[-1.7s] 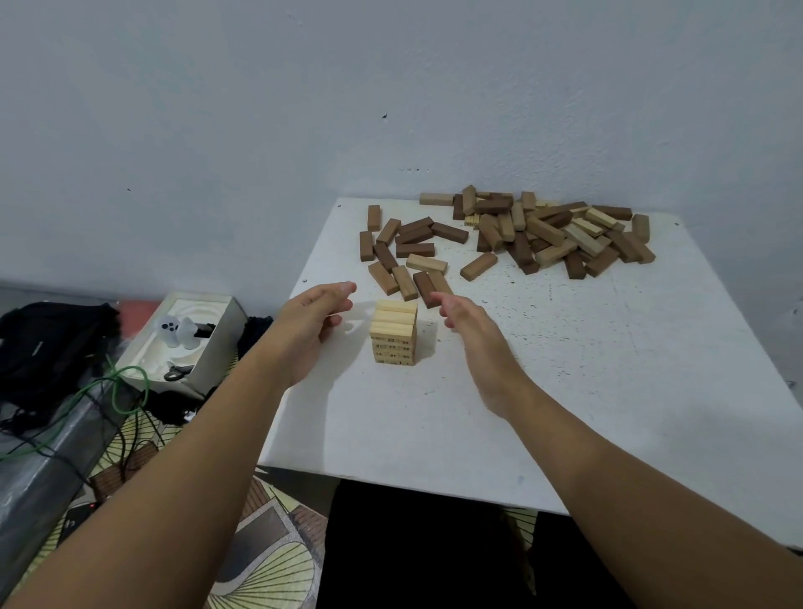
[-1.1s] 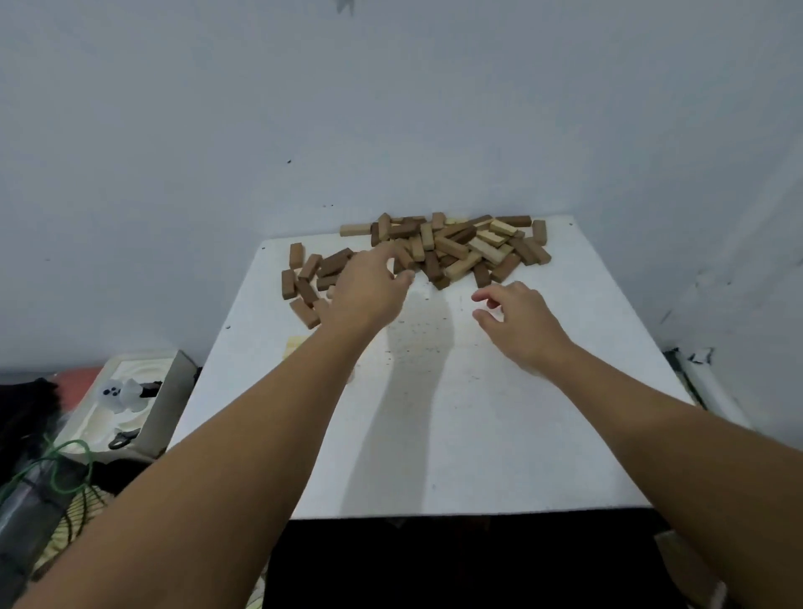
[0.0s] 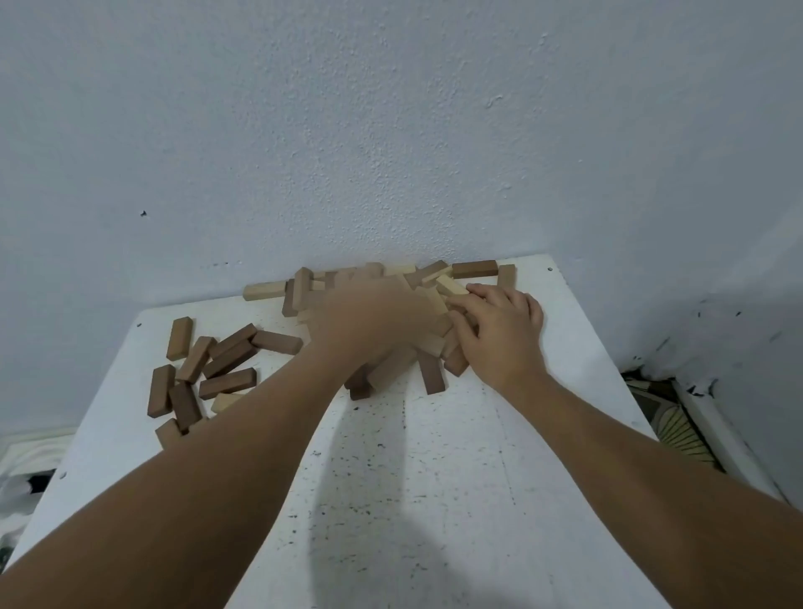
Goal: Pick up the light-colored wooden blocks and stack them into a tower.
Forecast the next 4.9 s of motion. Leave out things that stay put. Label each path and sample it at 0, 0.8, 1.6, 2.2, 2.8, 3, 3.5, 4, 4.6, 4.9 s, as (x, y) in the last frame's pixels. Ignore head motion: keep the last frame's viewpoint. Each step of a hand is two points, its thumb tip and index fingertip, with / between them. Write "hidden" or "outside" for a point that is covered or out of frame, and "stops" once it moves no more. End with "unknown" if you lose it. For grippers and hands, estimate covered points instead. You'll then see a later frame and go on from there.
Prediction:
light wooden block: (434, 300) (447, 309) (454, 315) (460, 314) (472, 324) (463, 397) (426, 564) (421, 582) (411, 585) (411, 591)
light wooden block: (452, 286) (452, 286) (460, 304) (467, 303) (478, 314) (470, 386) (444, 570) (436, 574) (434, 590) (430, 597)
light wooden block: hidden hidden (429, 312) (437, 301) (413, 327) (423, 392) (402, 543) (395, 584) (389, 580) (394, 586)
left hand: (414, 296)/(410, 306) (433, 320)/(425, 281) (435, 322)/(423, 289) (443, 303)/(430, 304) (400, 329)/(401, 340) (407, 394)/(412, 404) (409, 567)/(400, 508) (411, 606)/(404, 521) outside/(383, 514) outside/(397, 530)
right hand: (453, 311)/(447, 300) (458, 321)/(460, 310) (453, 317)/(460, 283) (458, 317)/(478, 287) (465, 332)/(493, 301) (455, 402)/(481, 369) (424, 573)/(434, 511) (436, 598)/(421, 504) (430, 604)/(423, 504) (438, 599)/(423, 520)

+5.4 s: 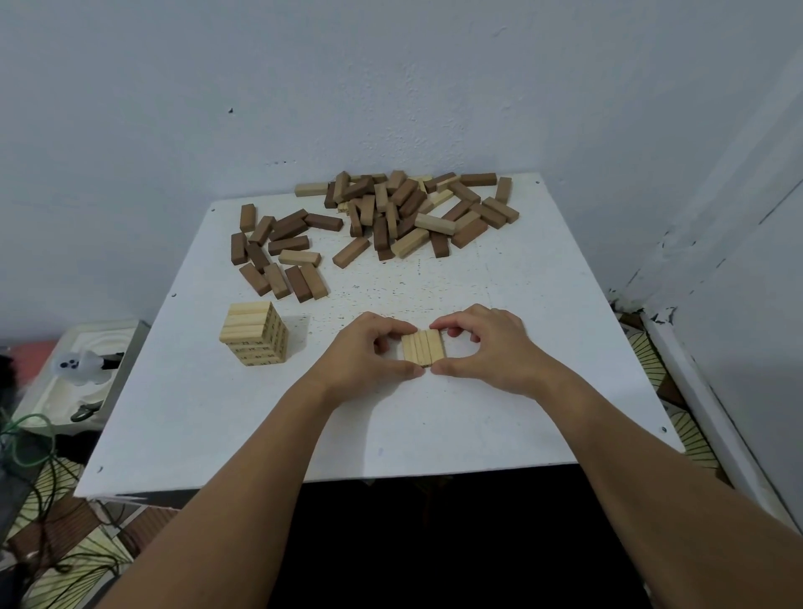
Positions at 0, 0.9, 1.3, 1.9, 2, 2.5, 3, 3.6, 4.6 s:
light wooden block: (423, 348) (385, 304) (258, 296) (238, 312) (239, 311) stops
light wooden block: (437, 345) (400, 303) (274, 294) (253, 310) stops
light wooden block: (410, 349) (371, 305) (240, 299) (223, 313) (225, 313) stops
left hand: (422, 366)/(417, 327) (380, 327)/(383, 285) (256, 321)/(257, 270) (232, 334)/(237, 289) (233, 333)/(237, 290) (224, 343)/(229, 288) (224, 341)/(233, 297) (225, 346)/(236, 288) (223, 351)/(242, 293)
right hand: (431, 360)/(433, 320) (390, 329)/(388, 281) (260, 319)/(255, 271) (234, 335)/(237, 294) (236, 334)/(240, 293) (242, 340)/(255, 279) (252, 337)/(254, 292) (241, 343)/(250, 290) (238, 343)/(248, 289)

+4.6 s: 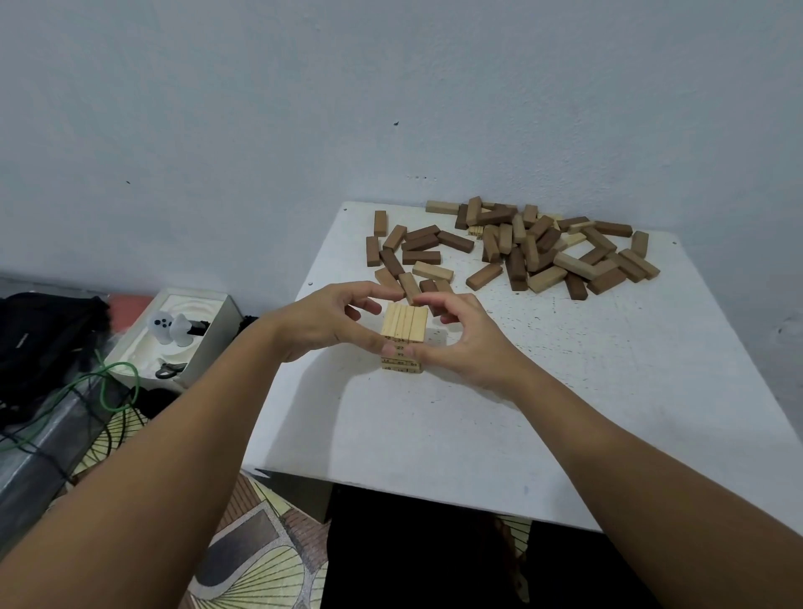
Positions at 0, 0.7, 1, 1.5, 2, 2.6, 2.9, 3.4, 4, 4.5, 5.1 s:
light wooden block: hidden hidden hidden hidden hidden (559, 229) (555, 227) (582, 235) (558, 358) (547, 387) (548, 389)
light wooden block: hidden hidden (573, 238) (573, 238) (571, 241) (578, 242) (579, 244) (604, 257) (573, 359) (560, 388) (561, 385)
light wooden block: hidden hidden hidden (596, 220) (578, 227) (578, 232) (583, 233) (615, 247) (595, 354) (573, 378) (575, 376)
left hand: (394, 354)/(406, 299) (399, 249)/(396, 255) (507, 228)/(505, 230) (578, 226)/(557, 228) (564, 237)/(561, 228) (574, 239)/(554, 217) (569, 232)/(551, 219) (591, 247)/(585, 219) (559, 378)/(561, 343) (564, 404)/(546, 362) (575, 407)/(550, 362)
right hand: (404, 349)/(414, 297) (483, 287)/(472, 280) (561, 275)/(552, 273) (604, 248)/(584, 237) (581, 242)/(576, 224) (573, 237)/(563, 226) (576, 239)/(570, 232) (603, 260)/(605, 249) (579, 361)/(574, 349) (579, 375)/(563, 352) (581, 371)/(562, 351)

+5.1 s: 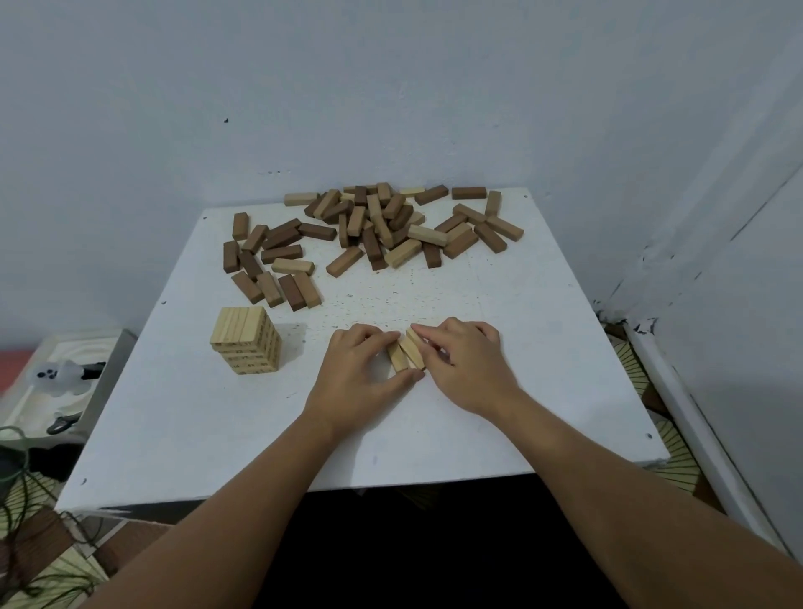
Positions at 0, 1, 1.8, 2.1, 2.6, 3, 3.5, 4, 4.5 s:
light wooden block: (398, 358) (392, 352) (389, 347) (386, 348) (394, 337) (398, 335) stops
light wooden block: (412, 352) (409, 350) (405, 347) (403, 348) (400, 346) stops
light wooden block: (418, 340) (419, 346) (419, 348) (413, 354) (405, 356) (404, 356) (398, 351) stops
left hand: (420, 369)/(400, 332) (421, 365)/(403, 328) (419, 366)/(393, 321) (416, 365)/(393, 339) (404, 361)/(383, 326) (401, 363)/(385, 323) (396, 358)/(383, 330) (398, 353)/(377, 323) (398, 352)/(380, 322)
right hand: (424, 335)/(411, 319) (421, 337)/(417, 325) (417, 342)/(424, 316) (422, 340)/(419, 330) (428, 340)/(424, 336) (426, 339)/(422, 331) (422, 345)/(420, 316) (417, 353)/(422, 328) (414, 353)/(419, 335)

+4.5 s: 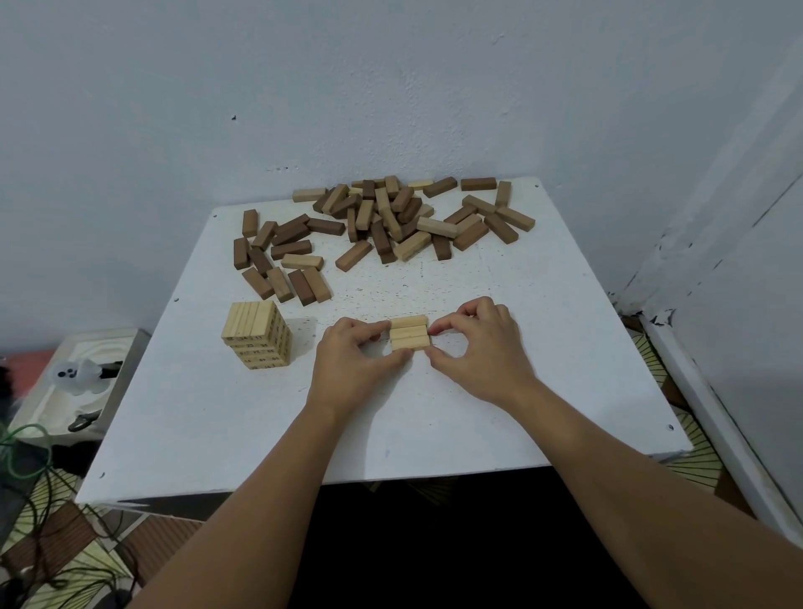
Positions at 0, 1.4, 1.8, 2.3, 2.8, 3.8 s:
light wooden block: (409, 321) (408, 322) (407, 322) (408, 322) (409, 323) (341, 259)
light wooden block: (409, 333) (409, 332) (408, 332) (409, 332) (409, 333) (339, 274)
light wooden block: (410, 343) (409, 342) (410, 342) (409, 343) (410, 344) (338, 288)
left hand: (409, 344)/(390, 315) (407, 346)/(389, 317) (408, 345)/(390, 316) (409, 355)/(386, 303) (404, 349)/(398, 314) (330, 295)/(328, 249)
right hand: (426, 346)/(430, 327) (425, 344)/(429, 313) (425, 343)/(429, 313) (426, 341)/(435, 291) (425, 346)/(424, 307) (357, 305)/(356, 256)

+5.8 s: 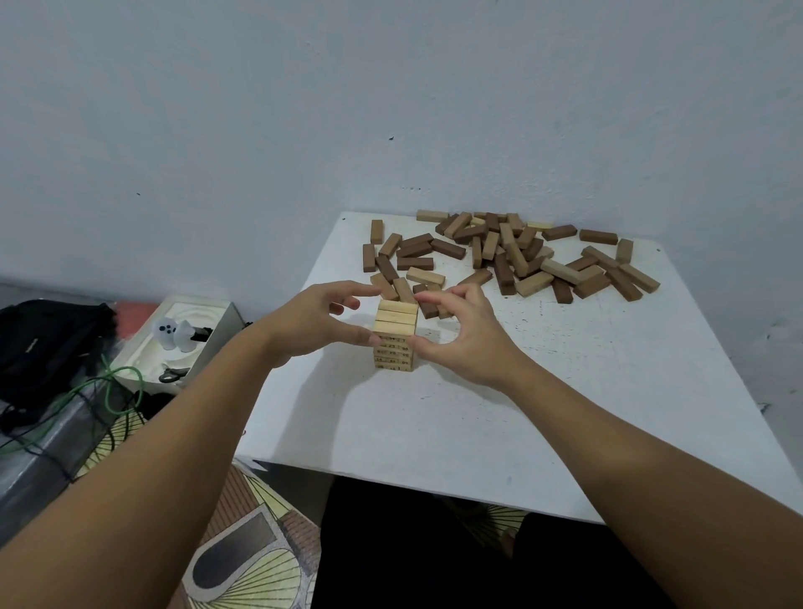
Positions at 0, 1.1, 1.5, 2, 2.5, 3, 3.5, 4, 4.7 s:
light wooden block: hidden hidden hidden hidden (470, 234) (475, 232) (470, 232) (464, 234) (484, 194)
light wooden block: hidden hidden hidden hidden hidden (491, 229) (489, 231) (491, 231) (524, 193)
left hand: (380, 342)/(384, 292) (399, 235)/(400, 235) (490, 230)/(493, 223) (476, 237)/(473, 240) (465, 238)/(467, 233) (472, 237)/(466, 239) (469, 241)/(462, 242) (472, 249)/(459, 241) (499, 209)/(489, 198)
right hand: (410, 341)/(416, 295) (483, 294)/(474, 280) (533, 257)/(527, 245) (516, 246)/(505, 237) (509, 239)/(499, 229) (499, 235)/(490, 235) (493, 236)/(493, 235) (495, 234)/(498, 239) (530, 196)/(526, 203)

